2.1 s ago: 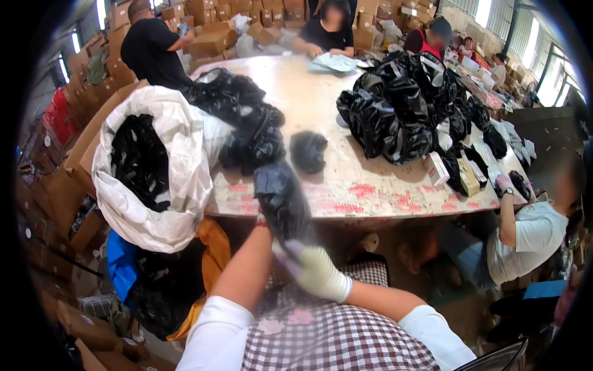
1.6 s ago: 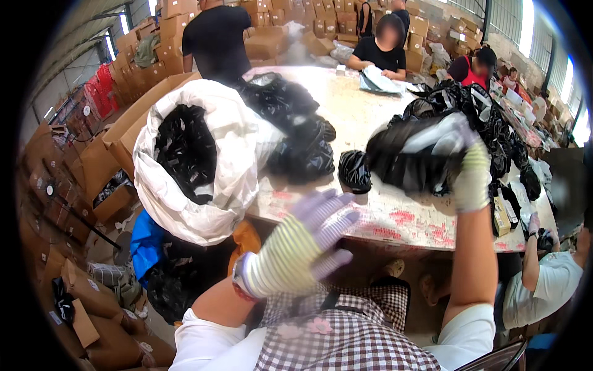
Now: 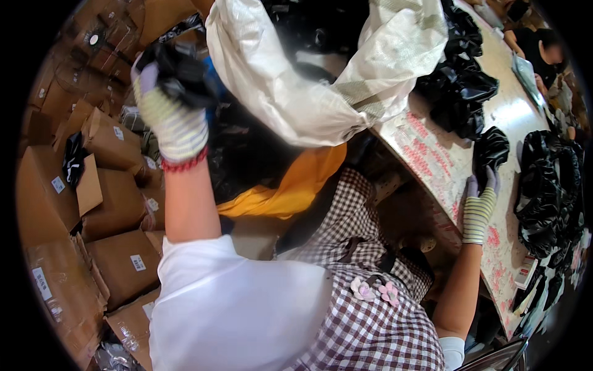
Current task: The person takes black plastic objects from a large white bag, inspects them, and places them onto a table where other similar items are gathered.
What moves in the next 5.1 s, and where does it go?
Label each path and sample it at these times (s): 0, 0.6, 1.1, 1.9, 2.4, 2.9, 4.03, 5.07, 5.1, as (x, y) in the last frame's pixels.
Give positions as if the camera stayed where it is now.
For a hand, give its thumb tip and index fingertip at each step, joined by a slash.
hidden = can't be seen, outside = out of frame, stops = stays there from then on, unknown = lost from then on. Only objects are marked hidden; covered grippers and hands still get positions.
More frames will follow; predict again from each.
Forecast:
small black glossy bundle: (490, 151) (490, 151) (490, 153) (457, 193) (457, 200) (447, 194) (432, 170) hidden hidden
crumpled black glossy piece: (181, 74) (273, 169) (320, 215) (450, 241) (437, 229) (436, 214) (424, 192) hidden hidden
left hand: (164, 68)/(170, 51) (276, 140)/(278, 137) (327, 219)/(327, 205) (432, 236)/(463, 226) (445, 236)/(459, 215) (431, 216)/(434, 201) (432, 155)/(443, 139) (454, 112)/(459, 95) (431, 78)/(436, 60)
right hand: (475, 179)/(488, 167) (474, 174)/(486, 161) (477, 181)/(488, 172) (480, 202)/(475, 197) (482, 209)/(478, 207) (458, 208)/(478, 188) (431, 228)/(448, 210) unknown

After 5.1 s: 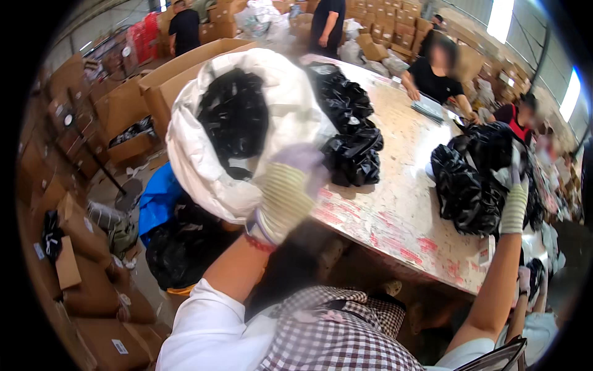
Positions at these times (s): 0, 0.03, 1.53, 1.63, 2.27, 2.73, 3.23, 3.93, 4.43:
crumpled black glossy piece: hidden hidden hidden (187, 222) (250, 287) (267, 308) (331, 256) (330, 235) (338, 239)
black glossy piece with grey lining: hidden hidden hidden hidden (380, 141) (379, 215) (363, 221) (332, 210) (334, 210)
left hand: (318, 170)/(317, 158) (299, 156)/(298, 143) (196, 240)/(194, 236) (199, 240)/(197, 232) (248, 268)/(237, 273) (272, 310)/(276, 303) (330, 256)/(336, 231) (339, 218)/(346, 215) (351, 230)/(353, 212)
right hand: (512, 167)/(512, 163) (511, 170)/(513, 167) (416, 235)/(418, 230) (413, 235)/(416, 229) (388, 146)/(390, 145) (411, 220)/(415, 210) (387, 214)/(377, 209) (347, 238)/(352, 227) (356, 253)/(355, 242)

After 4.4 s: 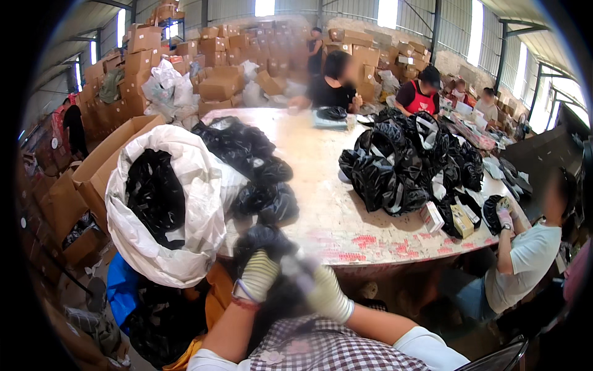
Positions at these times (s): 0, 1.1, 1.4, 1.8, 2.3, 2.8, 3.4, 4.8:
black glossy cup-shaped garment: (273, 204) (274, 206) (286, 210) stops
crumpled black glossy piece: hidden hidden hidden hidden (109, 260) (136, 288) (165, 313) (293, 248)
left hand: (287, 257)/(283, 242) (263, 230)/(251, 211) (280, 250)/(272, 230) (175, 225)/(169, 215) (102, 251)/(98, 244) (182, 313)/(179, 307) (157, 309)/(156, 302) (298, 243)/(295, 230)
right hand: (292, 274)/(289, 265) (336, 224)/(339, 214) (303, 252)/(305, 229) (274, 261)/(272, 232) (279, 255)/(280, 234) (281, 251)/(281, 234) (284, 252)/(284, 239) (308, 237)/(305, 231)

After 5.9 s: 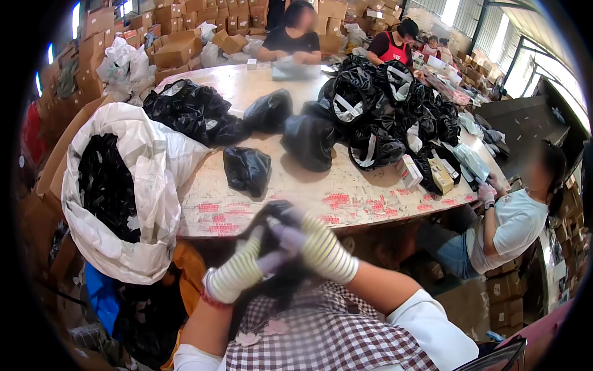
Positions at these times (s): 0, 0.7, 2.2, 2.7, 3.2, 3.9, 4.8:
crumpled black glossy piece: (276, 237) (304, 141) hidden hidden hidden hidden hidden
rounded black glossy bundle: (269, 111) (269, 111) (293, 85) (331, 95) hidden hidden hidden
left hand: (279, 253)/(276, 231) (233, 204)/(226, 196) (223, 208)/(223, 211) (229, 203)/(226, 208) (222, 204)/(221, 210) (276, 229)/(276, 213) (369, 237)/(379, 218)
right hand: (275, 226)/(270, 224) (305, 155)/(307, 113) (299, 79)/(299, 73) (333, 68)/(335, 73) (216, 162)/(217, 151) (443, 139)/(452, 138) (447, 138)/(459, 136)

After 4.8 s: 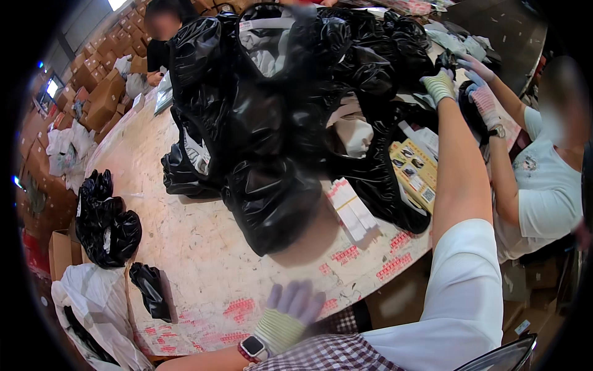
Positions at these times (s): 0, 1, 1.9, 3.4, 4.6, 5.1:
black glossy garment with white straps: (443, 67) (267, 291) (267, 299) (227, 291) (227, 300) (220, 305)
left hand: (312, 318)/(319, 295) (234, 318)/(240, 290) (248, 320)/(255, 313) (201, 305)/(188, 295) (193, 304)/(187, 291) (198, 306)/(192, 296)
right hand: (420, 78)/(439, 68) (289, 331)/(284, 327) (318, 295)/(318, 293) (209, 301)/(213, 283) (229, 306)/(219, 288) (224, 300)/(222, 283)

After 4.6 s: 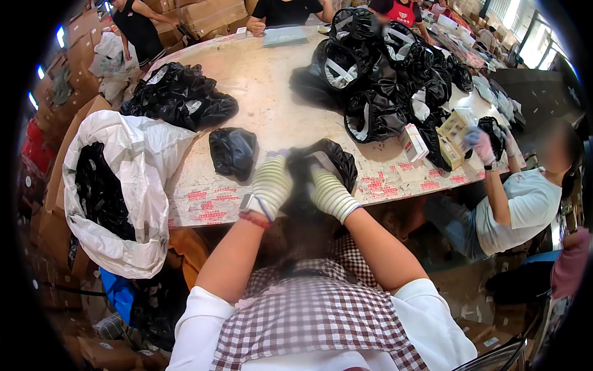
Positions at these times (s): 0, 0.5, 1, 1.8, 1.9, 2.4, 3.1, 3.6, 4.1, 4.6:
black glossy cup-shaped garment: (233, 153) (233, 153) (232, 153) (228, 149) (234, 150) (249, 171) (265, 183) (277, 174) (284, 173) (281, 180)
black glossy garment with white straps: (317, 172) (303, 179) (359, 44) hidden hidden hidden hidden hidden hidden hidden
black piece with pale lining: hidden hidden hidden hidden hidden hidden hidden (157, 295) (156, 292) (137, 291)
left hand: (286, 166)/(288, 153) (283, 174)/(283, 163) (231, 172)/(219, 156) (227, 191)/(214, 183) (231, 187)/(202, 172) (240, 181)/(230, 179) (230, 201)/(224, 189) (182, 295)/(174, 291) (173, 284)/(165, 282) (129, 288)/(126, 297)
right hand: (310, 183)/(309, 165) (310, 175)/(312, 162) (398, 19)/(399, 18) (229, 158)/(228, 147) (244, 135)/(238, 134) (266, 202)/(259, 188) (275, 195)/(284, 195) (282, 191)/(286, 190) (288, 189)/(289, 187) (286, 193)/(288, 193)

